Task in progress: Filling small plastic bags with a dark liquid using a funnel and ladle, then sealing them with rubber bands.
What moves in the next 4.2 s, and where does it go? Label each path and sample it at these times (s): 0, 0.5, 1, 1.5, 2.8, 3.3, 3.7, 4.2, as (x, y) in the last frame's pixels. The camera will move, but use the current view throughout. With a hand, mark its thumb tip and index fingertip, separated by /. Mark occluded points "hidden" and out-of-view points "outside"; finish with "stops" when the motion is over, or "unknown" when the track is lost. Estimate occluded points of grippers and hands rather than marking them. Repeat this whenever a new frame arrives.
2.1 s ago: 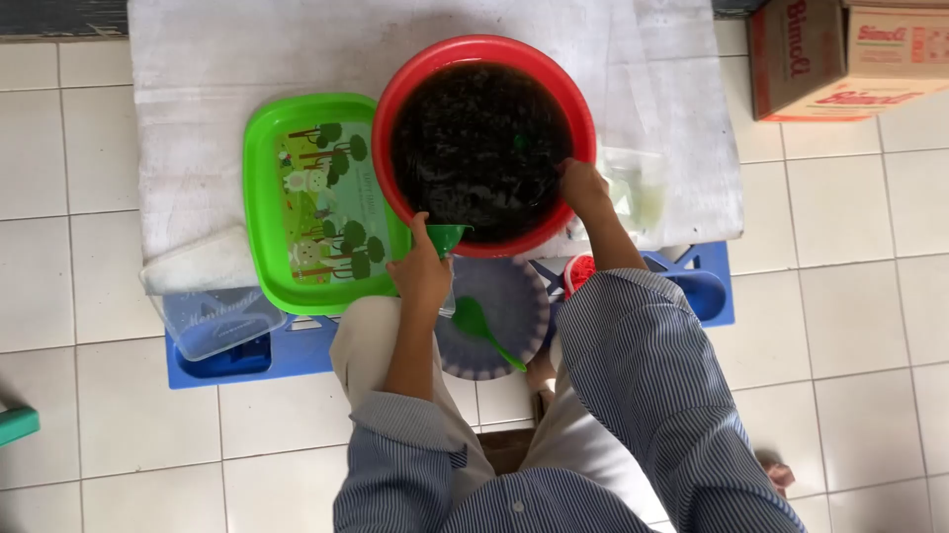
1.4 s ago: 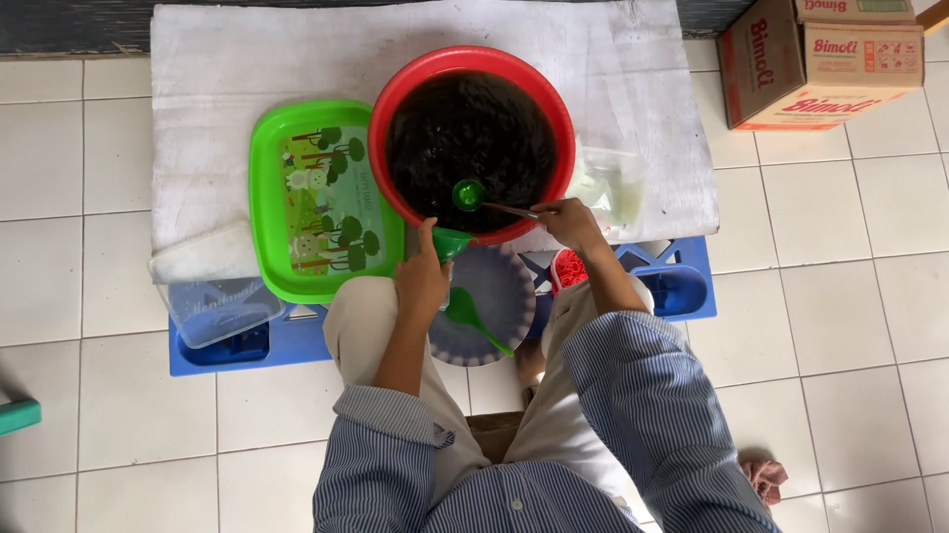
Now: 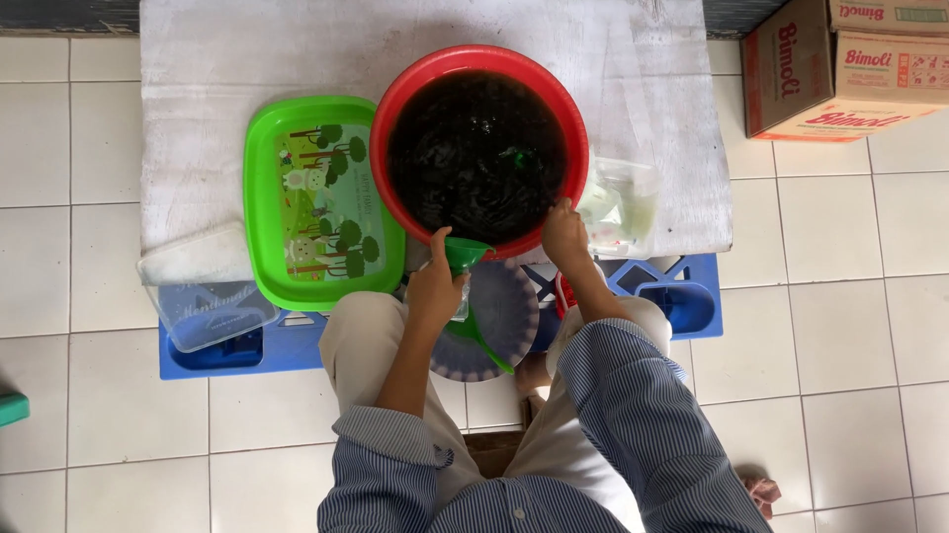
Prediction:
metal ladle: (540, 182) (471, 216) (522, 212) (536, 198) (456, 193) (498, 120) (530, 165) (465, 204)
green funnel: (464, 253) (462, 252) (473, 269) (469, 264) (457, 239) stops
left hand: (466, 276)/(450, 230) (465, 273)/(449, 228) (472, 287)/(466, 243) (467, 283)/(458, 239) (462, 261)/(443, 219) (462, 261)/(441, 221) (461, 262)/(437, 221) (455, 260)/(430, 216)
right hand: (553, 210)/(560, 210) (508, 225)/(508, 235) (546, 220)/(546, 218) (558, 221)/(558, 206) (491, 220)/(486, 221) (530, 198)/(534, 188) (535, 218)/(539, 202) (497, 222)/(489, 230)

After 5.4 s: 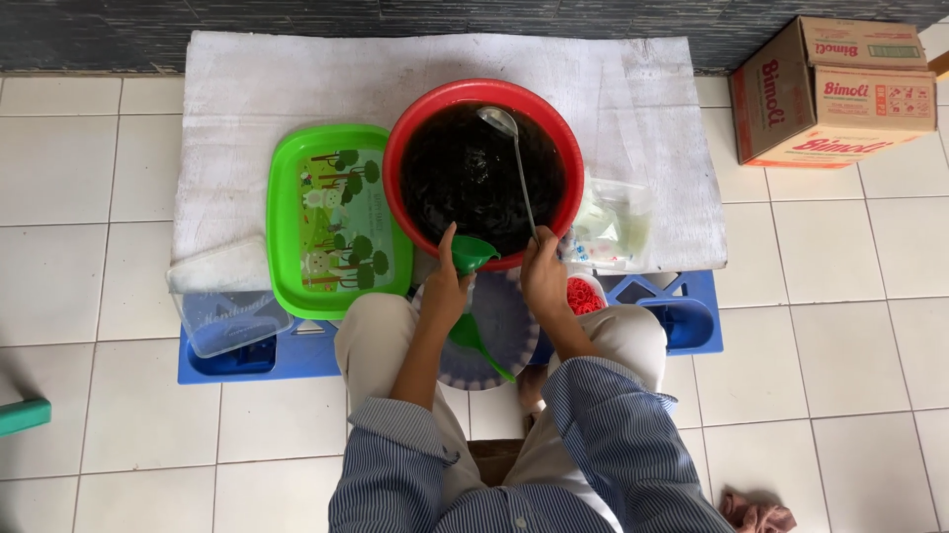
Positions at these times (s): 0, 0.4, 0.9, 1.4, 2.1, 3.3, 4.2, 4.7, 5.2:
metal ladle: (520, 169) (519, 233) (514, 329) (487, 332) (493, 338) stops
green plastic ladle: (476, 341) (476, 341) (476, 341) (476, 341) (526, 243) (499, 184) (483, 184) (514, 169) (503, 202)
green funnel: (472, 253) (457, 272) (396, 299) (400, 295) (437, 241) (448, 213) (454, 208) (449, 206) (433, 201)
small clear plastic bag: (467, 293) (476, 303) (448, 329) (422, 324) (448, 289) (457, 246) (470, 248) (463, 249) (445, 246)
left hand: (472, 277)/(451, 226) (468, 289)/(420, 240) (418, 315)/(359, 293) (420, 311)/(365, 290) (440, 265)/(393, 221) (456, 237)/(404, 198) (455, 224)/(398, 193) (461, 221)/(393, 187) (448, 212)/(372, 182)
right hand: (529, 244)/(537, 233) (534, 285)/(540, 278) (538, 354)/(542, 352) (491, 365)/(495, 353) (559, 252)/(564, 244) (524, 191)/(529, 204) (520, 191)/(523, 189) (543, 190)/(542, 176) (519, 214)/(530, 221)

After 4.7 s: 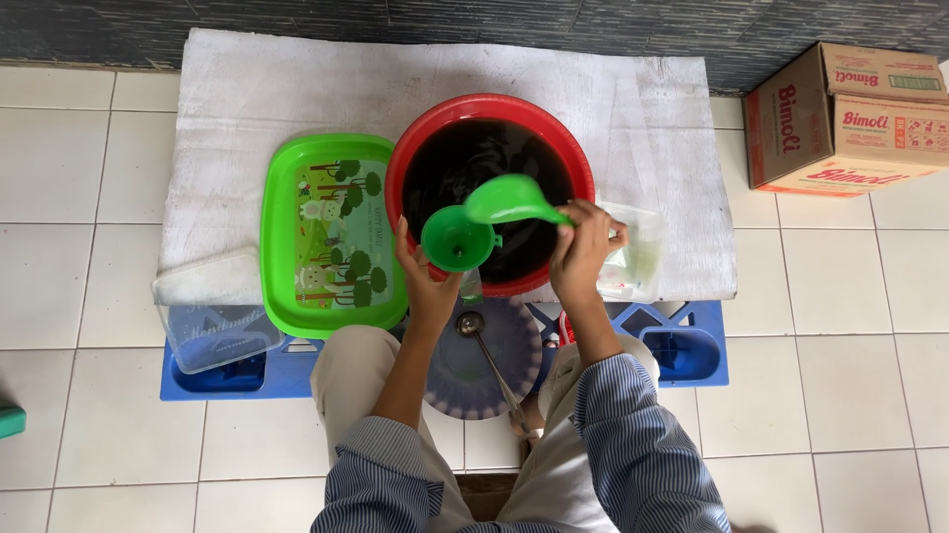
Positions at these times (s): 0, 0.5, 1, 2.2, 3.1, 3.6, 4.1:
green plastic ladle: (528, 204) (510, 224) (503, 244) (520, 187) (503, 207) (492, 225) (523, 216)
small clear plastic bag: (470, 286) (451, 284) (452, 277) stops
left hand: (469, 255)/(398, 218) (455, 248)/(375, 214) (451, 249)/(381, 215) (458, 249)/(403, 217) (467, 253)/(418, 217) stops
right hand: (559, 230)/(557, 211) (526, 238)/(537, 245) (516, 250)/(528, 258) (551, 210)/(550, 219) (539, 226)/(536, 226) (522, 236)/(522, 225) (544, 231)/(551, 233)

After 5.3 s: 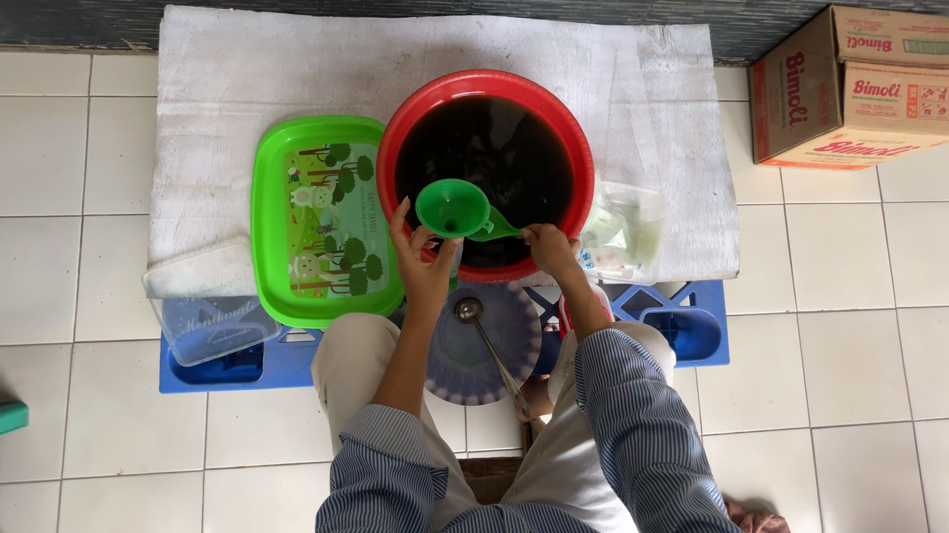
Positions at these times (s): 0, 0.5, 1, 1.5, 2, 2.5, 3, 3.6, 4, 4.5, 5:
green plastic ladle: (504, 228) (520, 197) (522, 191) (497, 200) (519, 187) (514, 223) (512, 230) (504, 200) (519, 178) (511, 190) (517, 202)
green funnel: (452, 209) (459, 213) (475, 228) (473, 222) (469, 214) (461, 210) (461, 211) (459, 208) (463, 212) (475, 219) (471, 219)
left hand: (459, 234)/(403, 202) (462, 239)/(419, 206) (474, 251)/(451, 221) (473, 244)/(448, 215) (469, 241)/(443, 211) (467, 238)/(436, 210) (467, 238)/(437, 210) (466, 236)/(435, 209) (467, 239)/(438, 212) stops
right hand: (526, 228)/(522, 231) (552, 209)/(549, 213) (558, 205)/(554, 205) (533, 209)/(528, 200) (553, 199)/(547, 190) (533, 231)/(538, 229) (531, 235)/(536, 233) (529, 208)/(532, 209) (551, 192)/(556, 193) (547, 199)/(552, 202) (553, 220)/(557, 206)

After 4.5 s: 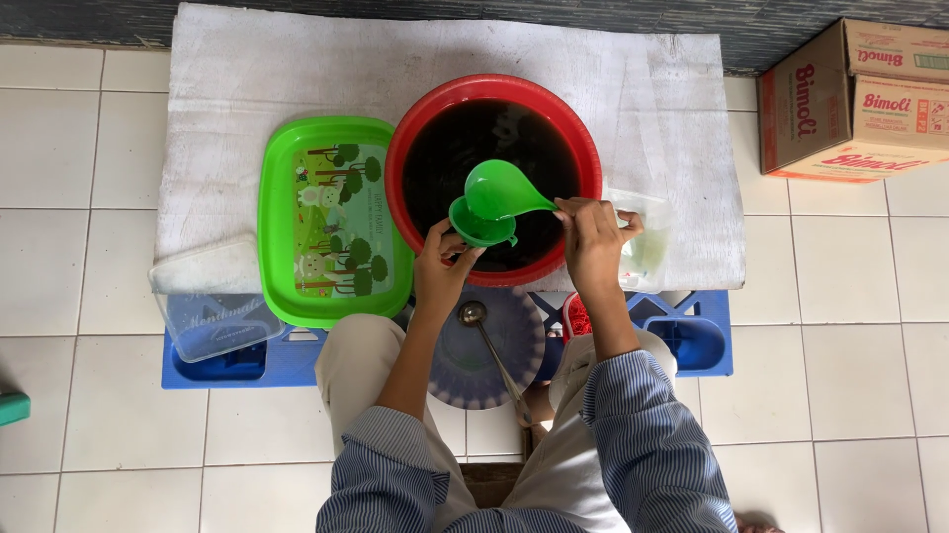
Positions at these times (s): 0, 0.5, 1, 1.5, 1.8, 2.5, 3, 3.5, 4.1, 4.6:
green plastic ladle: (519, 195) (526, 209) (528, 210) (517, 231) (512, 213) (524, 190) (510, 212) (534, 202) (520, 255) (478, 363)
green funnel: (482, 224) (479, 223) (466, 215) (467, 218) (467, 216) (482, 225) (468, 222) (469, 222) (444, 253) (450, 296)
small clear plastic bag: (466, 269) (467, 272) (462, 273) (464, 274) (462, 275) (463, 277) (460, 278) (461, 277) (452, 296) (450, 349)
left hand: (483, 246)/(458, 218) (480, 246)/(453, 216) (474, 240)/(452, 218) (473, 241)/(453, 221) (474, 241)/(457, 222) (487, 250)/(464, 225) (474, 244)/(460, 223) (476, 246)/(462, 225) (447, 276)/(435, 260) (449, 320)/(428, 295)
right hand: (555, 206)/(560, 209) (561, 228)/(566, 213) (552, 224)/(556, 220) (536, 238)/(540, 237) (536, 221)/(538, 223) (554, 207)/(559, 208) (545, 226)/(548, 217) (547, 230)/(558, 218) (542, 277)/(547, 268) (496, 371)/(494, 362)

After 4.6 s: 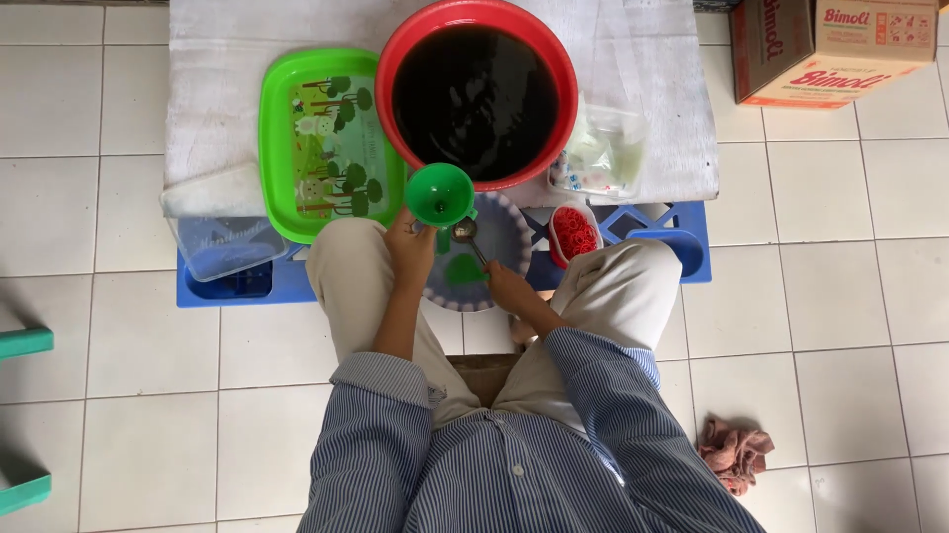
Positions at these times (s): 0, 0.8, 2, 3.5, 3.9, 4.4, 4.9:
green funnel: (440, 195) (467, 202) (484, 233) (481, 232) (481, 232) hidden hidden
small clear plastic bag: (442, 240) (453, 248) (448, 212) (481, 170) (480, 197) (507, 251) (516, 325)
left hand: (439, 212)/(419, 189) (460, 220)/(454, 203) (454, 192)/(444, 181) (486, 140)/(469, 128) (488, 161)/(473, 148) (542, 205)/(523, 192) (558, 296)/(543, 239)
right hand: (488, 278)/(485, 271) (494, 225)/(503, 205) (476, 236)/(481, 217) (477, 164)/(474, 176) (490, 176)/(486, 159) (522, 221)/(515, 202) (544, 278)/(547, 275)

